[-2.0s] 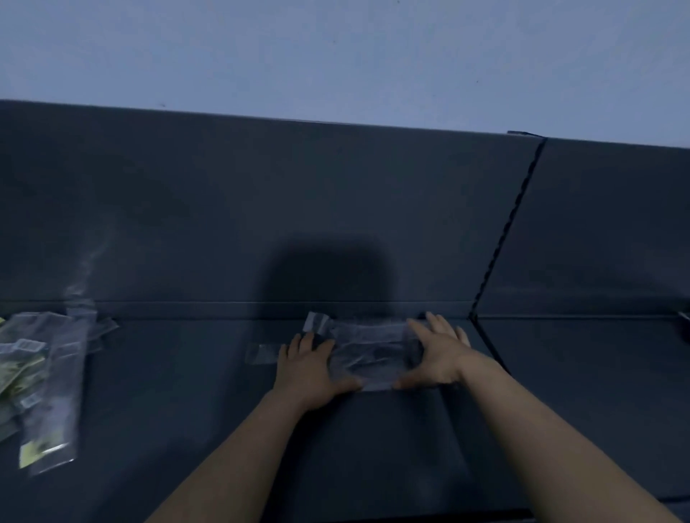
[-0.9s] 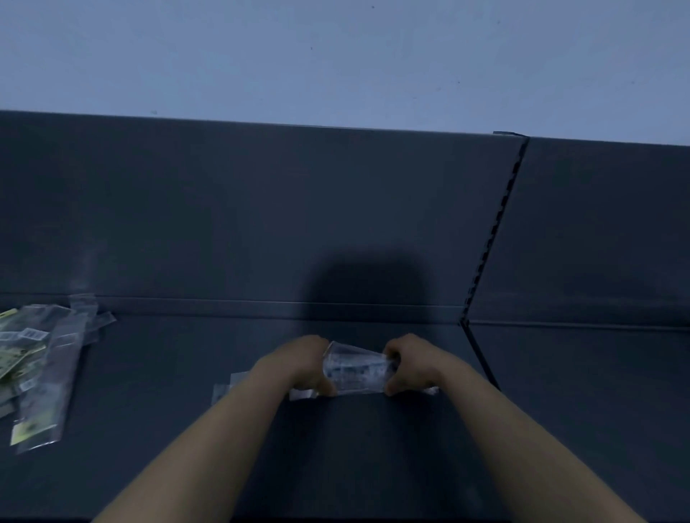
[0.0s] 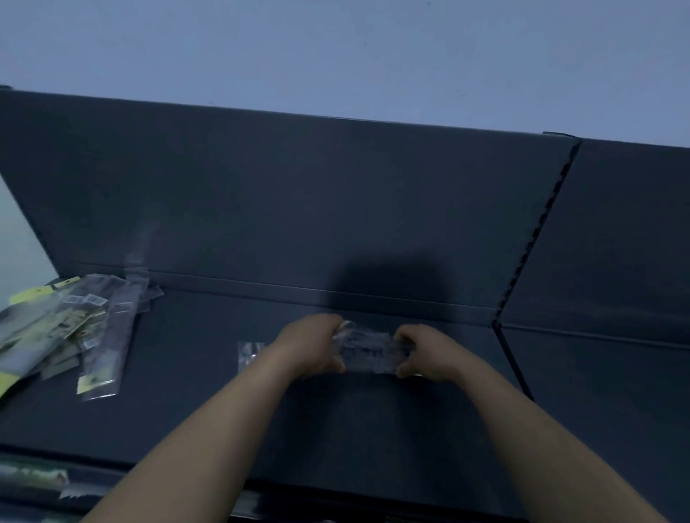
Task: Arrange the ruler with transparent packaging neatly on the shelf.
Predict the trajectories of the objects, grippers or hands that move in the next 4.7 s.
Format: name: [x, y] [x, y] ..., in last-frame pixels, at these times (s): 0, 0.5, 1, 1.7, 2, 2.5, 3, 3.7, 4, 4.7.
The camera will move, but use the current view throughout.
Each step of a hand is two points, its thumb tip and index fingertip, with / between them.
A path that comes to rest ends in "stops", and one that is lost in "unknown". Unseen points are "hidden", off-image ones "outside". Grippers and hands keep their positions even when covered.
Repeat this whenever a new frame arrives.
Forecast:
bundle of clear-packaged rulers: [367, 350] [171, 303] [88, 297] [103, 307] [113, 307] [114, 304] [115, 307] [80, 335] [87, 330] [11, 334]
clear-packaged ruler: hidden hidden hidden hidden hidden [135, 297] [143, 309] [154, 303] [136, 297] hidden
left hand: [342, 361]/[338, 336] [141, 317]/[126, 296] [60, 308]/[53, 269] [69, 325]/[81, 306] [91, 329]/[105, 307] [107, 331]/[117, 323] [128, 304]/[129, 318] [78, 318]/[93, 317] [94, 308]/[109, 307] [7, 327]/[13, 326]
right hand: [396, 373]/[394, 352] [209, 327]/[214, 314] [111, 314]/[136, 301] [162, 329]/[184, 311] [178, 324]/[200, 308] [177, 326]/[181, 314] [180, 328]/[178, 331] [185, 324]/[188, 321] [169, 324]/[170, 319] [88, 309]/[91, 302]

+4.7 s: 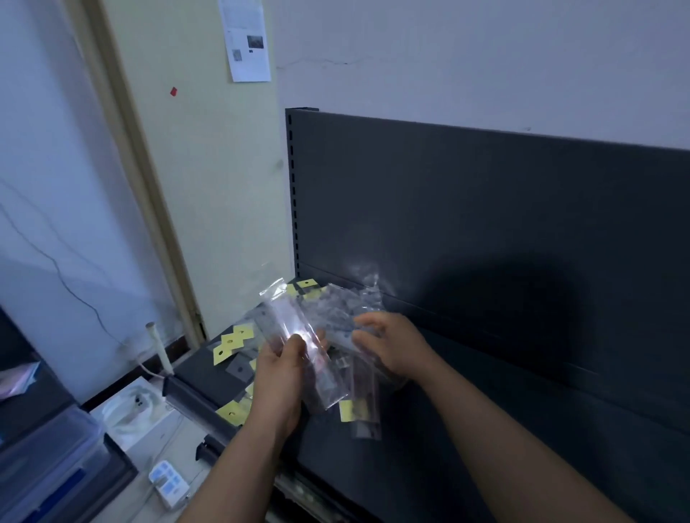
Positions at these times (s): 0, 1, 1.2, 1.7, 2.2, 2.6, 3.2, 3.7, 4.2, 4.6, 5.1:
bundle of clear-packaged rulers: [305, 345] [359, 349] [370, 353] [370, 355] [298, 356] [305, 343] [299, 346] [307, 352] [314, 349] [264, 354] [240, 353]
clear-packaged ruler: [343, 329] [392, 335] [404, 339] [390, 341] hidden hidden hidden hidden hidden hidden hidden
clear-packaged ruler: hidden hidden hidden hidden [341, 331] [365, 299] [353, 335] [358, 320] [339, 352] hidden hidden
left hand: [302, 336]/[309, 338] [377, 321]/[377, 323] [386, 324]/[392, 327] [375, 326]/[383, 327] [310, 329]/[317, 337] [327, 319]/[329, 326] [313, 317]/[317, 329] [322, 332]/[333, 334] [319, 338]/[332, 332] [264, 327]/[279, 326] [239, 315]/[258, 321]
right hand: [355, 332]/[353, 323] [419, 364]/[423, 358] [430, 373]/[436, 366] [412, 375]/[414, 370] [361, 351]/[373, 342] [387, 340]/[392, 350] [376, 377]/[392, 356] [398, 353]/[393, 361] [346, 377]/[349, 392] [365, 373]/[383, 370] [334, 330]/[335, 314]

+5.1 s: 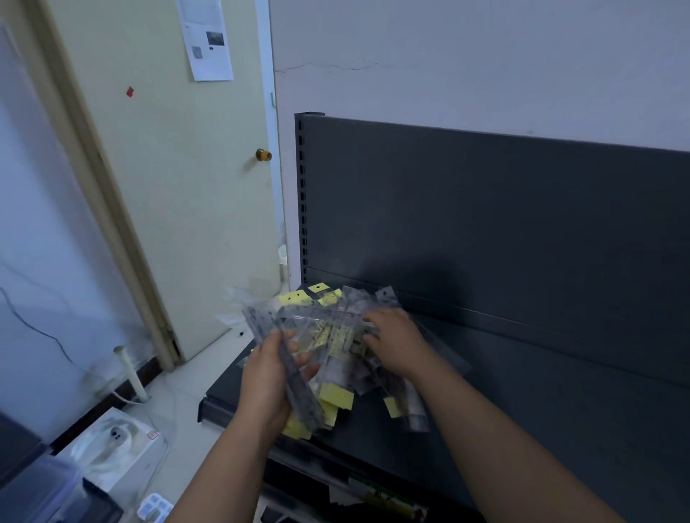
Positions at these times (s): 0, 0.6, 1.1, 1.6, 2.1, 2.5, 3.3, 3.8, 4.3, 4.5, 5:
bundle of clear-packaged rulers: [286, 364] [290, 347] [315, 335] [338, 345] [343, 350] [335, 355] [374, 337] [353, 341] [346, 349] [346, 356] [328, 370]
clear-packaged ruler: hidden hidden [398, 320] [411, 313] [450, 328] [450, 328] [450, 328] hidden hidden hidden hidden
clear-packaged ruler: hidden hidden hidden hidden hidden hidden hidden hidden [410, 375] [408, 364] [413, 345]
left hand: [280, 327]/[298, 330] [287, 319]/[301, 323] [309, 310]/[324, 314] [357, 321]/[354, 332] [351, 331]/[359, 328] [341, 335]/[346, 331] [392, 319]/[394, 323] [362, 318]/[367, 316] [352, 325]/[356, 324] [352, 329]/[355, 327] [341, 339]/[341, 339]
right hand: [365, 331]/[361, 315] [345, 313]/[348, 304] [395, 348]/[407, 333] [413, 338]/[418, 352] [400, 380]/[411, 361] [395, 387]/[408, 379] [408, 355]/[412, 353] [439, 359]/[446, 353] [441, 353]/[449, 341] [402, 373]/[420, 369] [424, 358]/[433, 377]

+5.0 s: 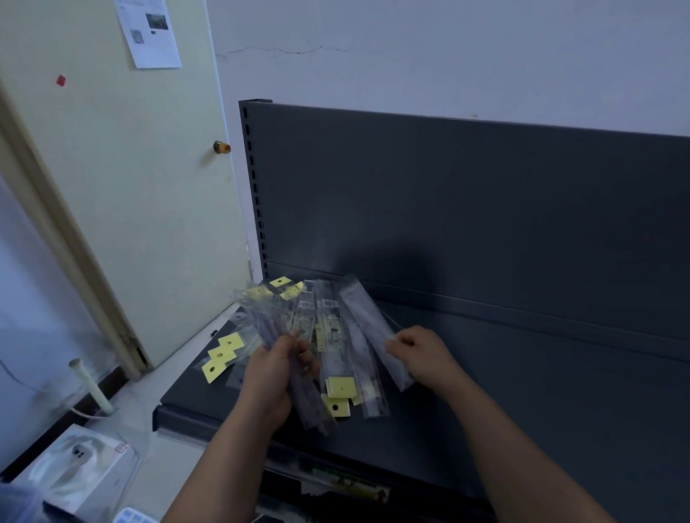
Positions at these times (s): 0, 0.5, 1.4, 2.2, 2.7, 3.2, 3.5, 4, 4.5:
bundle of clear-packaged rulers: [289, 364] [316, 349] [306, 357] [350, 372] [352, 388] [356, 381] [380, 363] [378, 371] [376, 370]
clear-packaged ruler: [375, 332] [351, 351] hidden hidden hidden hidden hidden hidden hidden
clear-packaged ruler: hidden hidden hidden [391, 325] [386, 332] [390, 325] [392, 351] hidden hidden
left hand: [300, 333]/[300, 333] [328, 325]/[330, 322] [317, 326]/[317, 332] [353, 339]/[361, 339] [348, 346]/[356, 354] [347, 339]/[358, 344] [384, 338]/[381, 338] [375, 343]/[380, 344] [375, 337]/[373, 339]
right hand: [385, 344]/[395, 362] [360, 351]/[367, 362] [382, 343]/[384, 357] [406, 356]/[412, 334] [377, 371]/[384, 347] [411, 340]/[427, 360] [419, 372]/[425, 386] [428, 344]/[429, 325] [444, 331]/[429, 321]

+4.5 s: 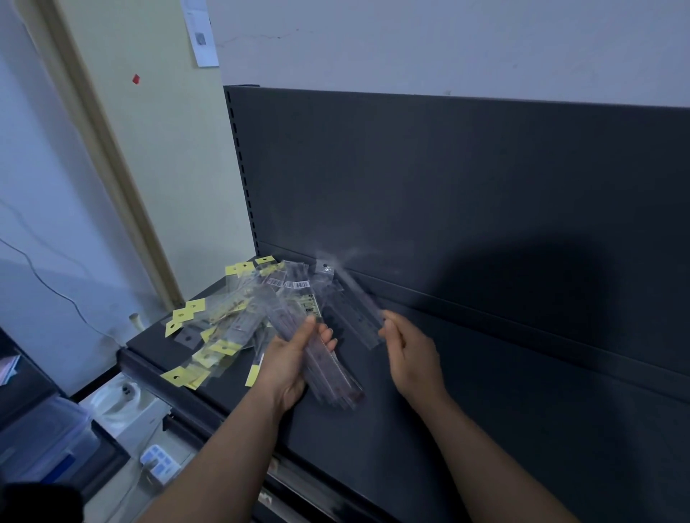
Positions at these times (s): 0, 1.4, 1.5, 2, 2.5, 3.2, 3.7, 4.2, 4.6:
bundle of clear-packaged rulers: [313, 350] [297, 351] [300, 347] [334, 307] [430, 355] [466, 421] [527, 429] outside [678, 408]
left hand: [314, 317]/[320, 321] [303, 319]/[302, 318] [316, 317]/[313, 316] [357, 296]/[364, 293] [408, 340]/[397, 302] [425, 419]/[421, 378] [476, 411]/[475, 379] [628, 406]/[612, 378] [616, 391]/[585, 340]
right hand: [389, 322]/[380, 311] [372, 340]/[383, 344] [372, 329]/[383, 338] [355, 347]/[352, 335] [488, 415]/[487, 390] [521, 473]/[528, 428] [576, 475]/[581, 448] outside outside

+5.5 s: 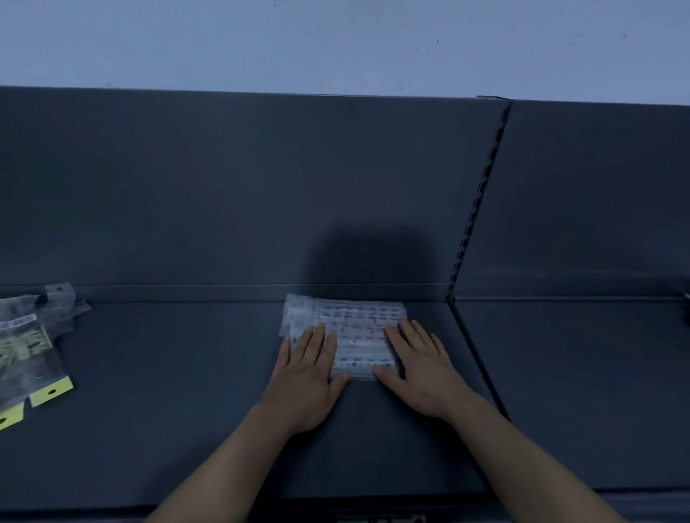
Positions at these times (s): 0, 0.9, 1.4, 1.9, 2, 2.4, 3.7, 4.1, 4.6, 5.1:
bundle of clear-packaged rulers: [350, 336] [353, 346] [351, 346] [353, 348] [353, 347] [381, 334] stops
yellow-labelled packaged ruler: [37, 355] [37, 355] [37, 355] [37, 355] [37, 355] [37, 355] [31, 352] outside [18, 329] outside
left hand: [351, 369]/[331, 327] [320, 350]/[295, 314] [316, 330]/[286, 301] [321, 334]/[291, 306] [308, 334]/[285, 305] [140, 354]/[131, 343] outside outside outside outside
right hand: [375, 366]/[388, 321] [389, 353]/[414, 312] [382, 339]/[417, 301] [377, 339]/[403, 304] [379, 330]/[402, 299] [231, 345]/[247, 302] [25, 354]/[44, 336] outside [37, 364]/[23, 376] outside

